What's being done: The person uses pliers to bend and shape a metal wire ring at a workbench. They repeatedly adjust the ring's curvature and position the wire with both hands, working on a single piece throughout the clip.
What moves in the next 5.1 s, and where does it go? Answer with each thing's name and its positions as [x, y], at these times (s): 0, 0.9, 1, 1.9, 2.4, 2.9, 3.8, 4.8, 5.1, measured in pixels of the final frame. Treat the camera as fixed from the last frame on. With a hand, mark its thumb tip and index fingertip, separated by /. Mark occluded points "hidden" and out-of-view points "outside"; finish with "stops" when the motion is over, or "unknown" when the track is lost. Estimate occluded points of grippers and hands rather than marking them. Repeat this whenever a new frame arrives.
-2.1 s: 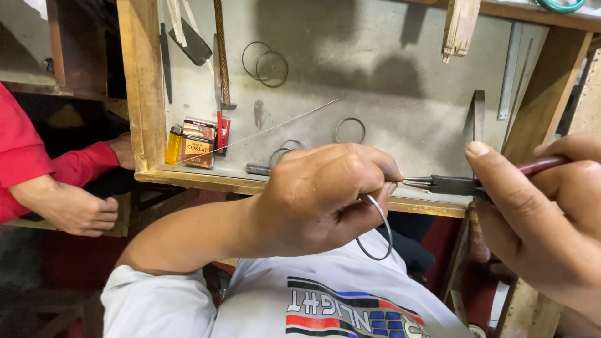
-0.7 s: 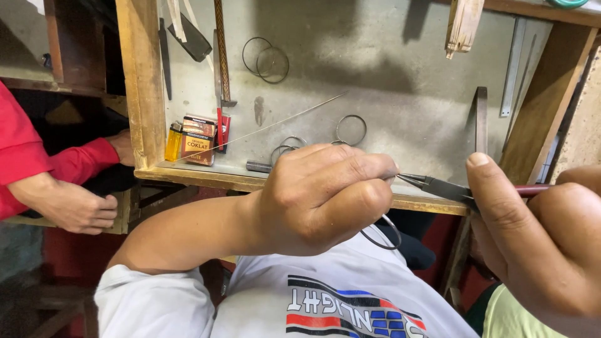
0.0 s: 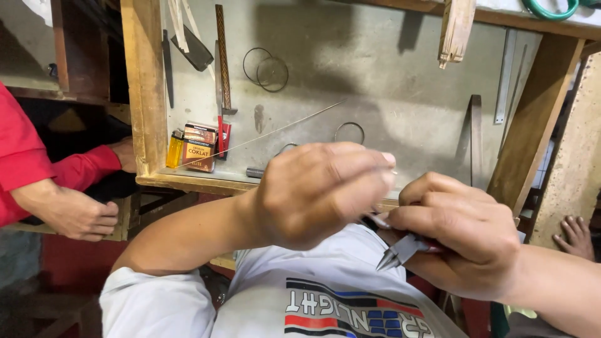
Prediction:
red-handled pliers: [415, 244] [461, 187] [461, 183] [472, 199] [467, 207] [463, 207] [464, 210] stops
large metal wire ring: [374, 221] [395, 167] [396, 170] [381, 167] [382, 169] [382, 171] [385, 175] stops
left hand: [381, 199]/[380, 184] [383, 192]/[392, 179] [385, 193]/[389, 178] [381, 183]/[387, 179] [385, 183]/[384, 181] [382, 182]/[386, 179] [377, 180]/[384, 177] stops
right hand: [396, 237]/[391, 218] [454, 167]/[447, 154] [473, 166]/[454, 149] [473, 203]/[487, 163] [469, 208]/[483, 168] [467, 215]/[482, 169] [474, 216]/[487, 170] [469, 225]/[482, 178] [469, 223]/[482, 176]

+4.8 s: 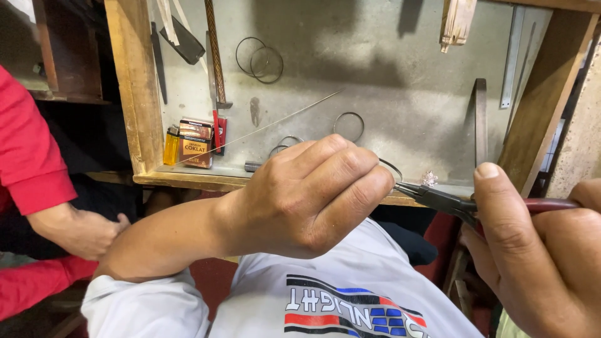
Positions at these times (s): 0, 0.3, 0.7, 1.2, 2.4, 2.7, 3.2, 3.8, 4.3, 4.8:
red-handled pliers: [466, 207] [465, 207] [481, 192] [456, 201] [436, 188] [435, 202] [438, 204] [436, 201] [464, 185] [434, 199]
large metal wire ring: [380, 177] [381, 176] [385, 187] [355, 199] [366, 210] [369, 215] [373, 215] [372, 213] [383, 219] [388, 206]
left hand: [375, 184]/[381, 178] [373, 184]/[381, 176] [375, 182]/[377, 168] [366, 175]/[384, 163] [402, 215]/[400, 196] [406, 233]/[401, 205] [406, 238]/[399, 205] [400, 222]/[385, 199] [400, 210]/[392, 191] [404, 208]/[398, 185]
right hand: [472, 220]/[487, 170] [473, 218]/[487, 168] [497, 200]/[501, 149] [447, 208]/[431, 183] [453, 160]/[421, 158] [439, 176]/[419, 172] [445, 173]/[420, 174] [452, 169]/[420, 171] [448, 160]/[439, 156] [427, 184]/[424, 168]

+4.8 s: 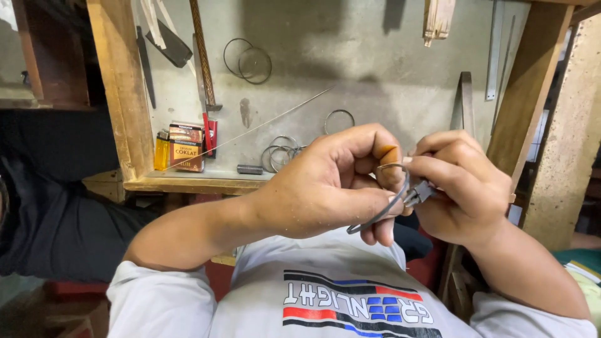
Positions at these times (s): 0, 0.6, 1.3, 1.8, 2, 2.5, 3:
red-handled pliers: [424, 191] [463, 180] [457, 191] [456, 191] [455, 193] [459, 193] [480, 165]
large metal wire ring: [379, 198] [394, 193] [407, 139] hidden hidden hidden [351, 140]
left hand: [395, 200]/[388, 177] [390, 178]/[398, 175] [395, 163]/[422, 160] [399, 168]/[420, 154] [398, 168]/[418, 155] [402, 171]/[408, 160] [346, 131]/[361, 109]
right hand: [418, 176]/[413, 161] [435, 176]/[436, 154] [450, 196]/[435, 173] [450, 198]/[434, 170] [452, 202]/[434, 171] [455, 204]/[435, 173] [469, 178]/[458, 156]

